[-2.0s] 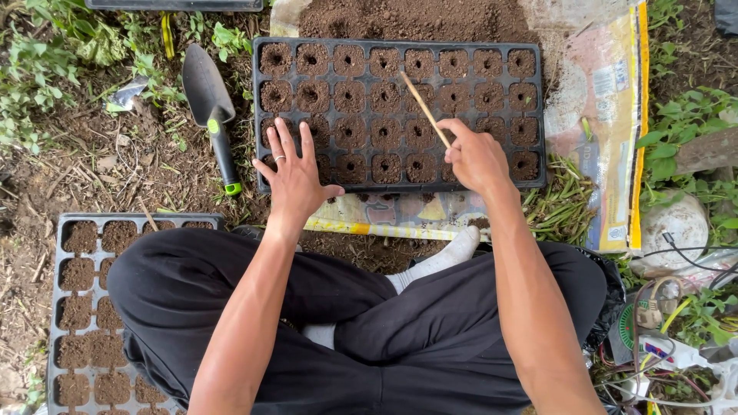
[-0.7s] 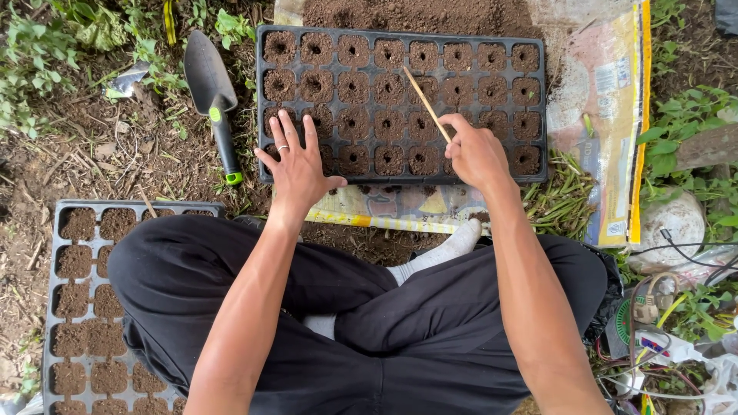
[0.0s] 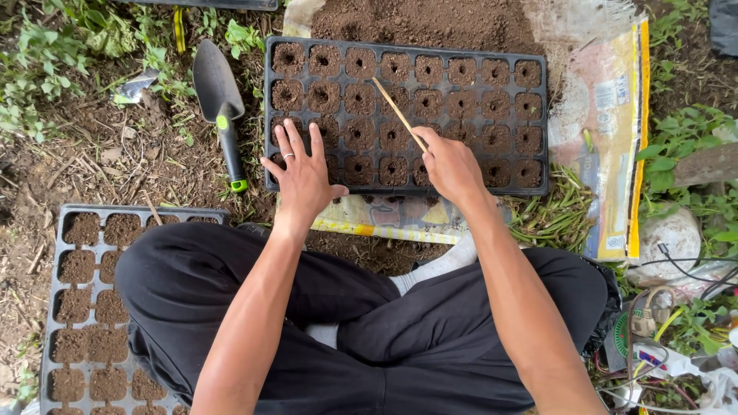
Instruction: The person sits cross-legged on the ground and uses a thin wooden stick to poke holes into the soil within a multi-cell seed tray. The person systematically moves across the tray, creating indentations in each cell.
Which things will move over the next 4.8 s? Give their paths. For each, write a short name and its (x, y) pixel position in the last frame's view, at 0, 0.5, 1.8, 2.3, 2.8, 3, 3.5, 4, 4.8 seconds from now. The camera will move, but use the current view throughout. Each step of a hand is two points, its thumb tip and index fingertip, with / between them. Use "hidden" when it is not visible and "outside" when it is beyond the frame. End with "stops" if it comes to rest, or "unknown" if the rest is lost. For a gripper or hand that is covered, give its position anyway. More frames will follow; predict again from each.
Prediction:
right hand: (429, 154)/(416, 133) (433, 152)/(419, 133) (430, 149)/(418, 125) (428, 150)/(416, 127) (427, 150)/(414, 128) (430, 151)/(415, 129) (434, 149)/(420, 126) (437, 148)/(422, 126) (445, 148)/(427, 129)

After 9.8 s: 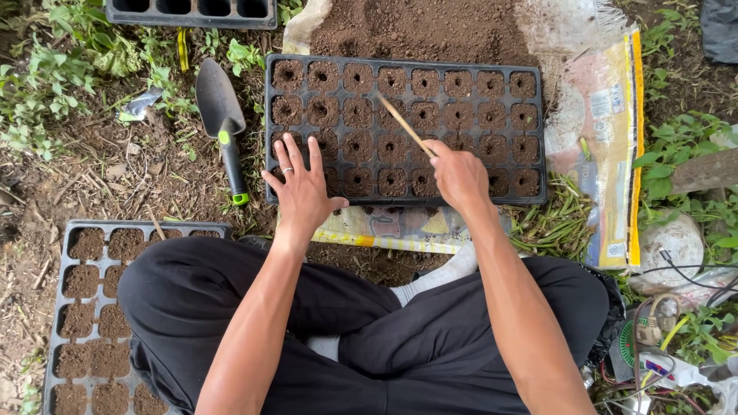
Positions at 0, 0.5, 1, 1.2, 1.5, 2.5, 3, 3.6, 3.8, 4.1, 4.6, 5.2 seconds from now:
thin wooden stick: (408, 128) (407, 133) (404, 135) (406, 132) (410, 135) (411, 120) (403, 138) (420, 147) (424, 145) (425, 147) (429, 146) (417, 147)
left hand: (347, 204)/(313, 139) (348, 205)/(311, 139) (349, 205)/(311, 140) (343, 205)/(303, 141) (340, 182)/(293, 138) (336, 172)/(292, 138) (334, 170)/(293, 136) (336, 175)/(294, 135) (337, 176)/(294, 135) (336, 175)/(293, 135) stops
right hand: (437, 156)/(426, 144) (438, 159)/(427, 146) (436, 159)/(425, 146) (438, 161)/(428, 147) (441, 161)/(431, 147) (450, 150)/(448, 148) (447, 153)/(443, 157) (467, 158)/(462, 166) (466, 159)/(463, 166) (469, 161)/(465, 168) (470, 164)/(465, 168) (458, 165)/(456, 168)

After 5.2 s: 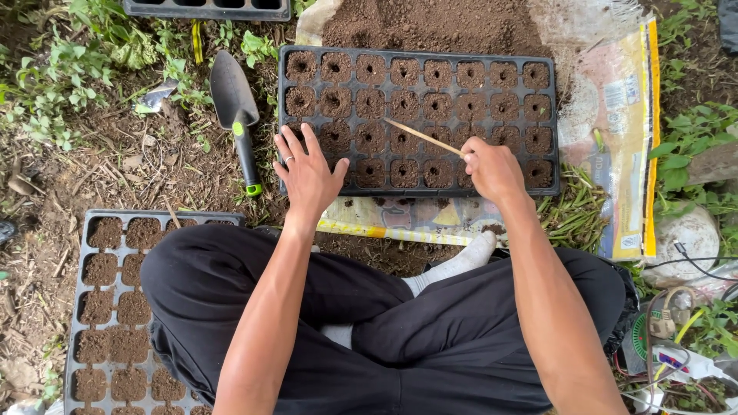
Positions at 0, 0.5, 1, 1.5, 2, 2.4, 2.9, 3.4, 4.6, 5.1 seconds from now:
thin wooden stick: (427, 138) (430, 137) (435, 136) (428, 148) (449, 134) (453, 153) (458, 149) (452, 154) (456, 156) (460, 155)
right hand: (468, 155)/(466, 159) (472, 158)/(468, 162) (474, 162)/(470, 166) (465, 175)/(462, 180) (486, 165)/(481, 165) (492, 178)/(488, 177) (492, 176)/(488, 177) (488, 181)/(484, 180) stops

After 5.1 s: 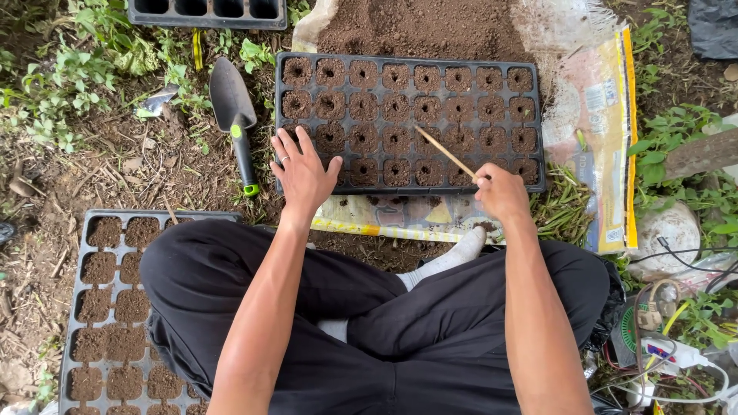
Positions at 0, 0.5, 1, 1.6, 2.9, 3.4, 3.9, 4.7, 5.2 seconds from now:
thin wooden stick: (449, 154) (445, 154) (451, 148) (481, 153) (448, 183) (441, 181) (446, 179) (447, 183) (446, 172)
left hand: (338, 160)/(298, 130) (337, 160)/(298, 130) (337, 159)/(297, 130) (325, 150)/(291, 130) stops
right hand: (478, 182)/(474, 182) (478, 182)/(475, 181) (484, 175)/(478, 175) (527, 167)/(521, 164) (480, 206)/(475, 207) (477, 204)/(474, 209) (480, 203)/(474, 205) (483, 205)/(478, 207) (480, 197)/(477, 203)

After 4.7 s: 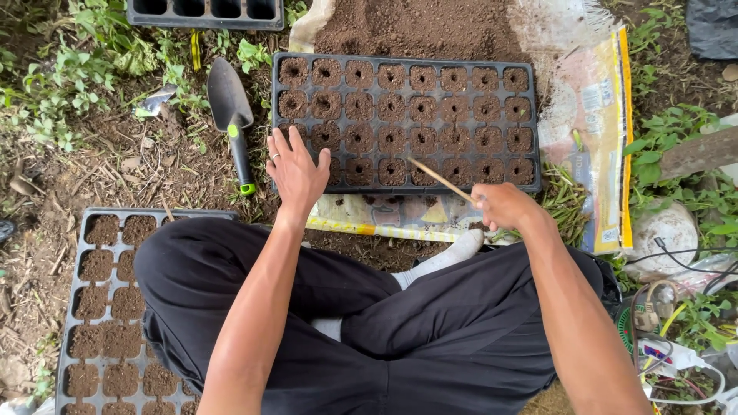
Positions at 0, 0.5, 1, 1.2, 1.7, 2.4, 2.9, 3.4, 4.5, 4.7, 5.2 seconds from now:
thin wooden stick: (445, 182) (444, 171) (412, 167) (406, 182) (409, 184) (407, 184) (411, 180) (413, 184) (407, 162) (414, 151) (406, 146)
left hand: (325, 152)/(292, 129) (325, 152)/(292, 130) (326, 152)/(293, 130) (326, 152)/(292, 130) (326, 150)/(291, 130) (325, 150)/(291, 130) (326, 150)/(293, 130) (326, 150)/(292, 130) (308, 145)/(281, 128) stops
right hand: (481, 204)/(476, 206) (478, 196)/(475, 202) (452, 192)/(449, 198) (444, 203)/(442, 209) (443, 208)/(440, 212) (438, 209)/(438, 212) (442, 211)/(439, 214) (446, 212)/(441, 214) (447, 184)/(445, 186) (460, 158)/(458, 156) (430, 129)/(426, 129)

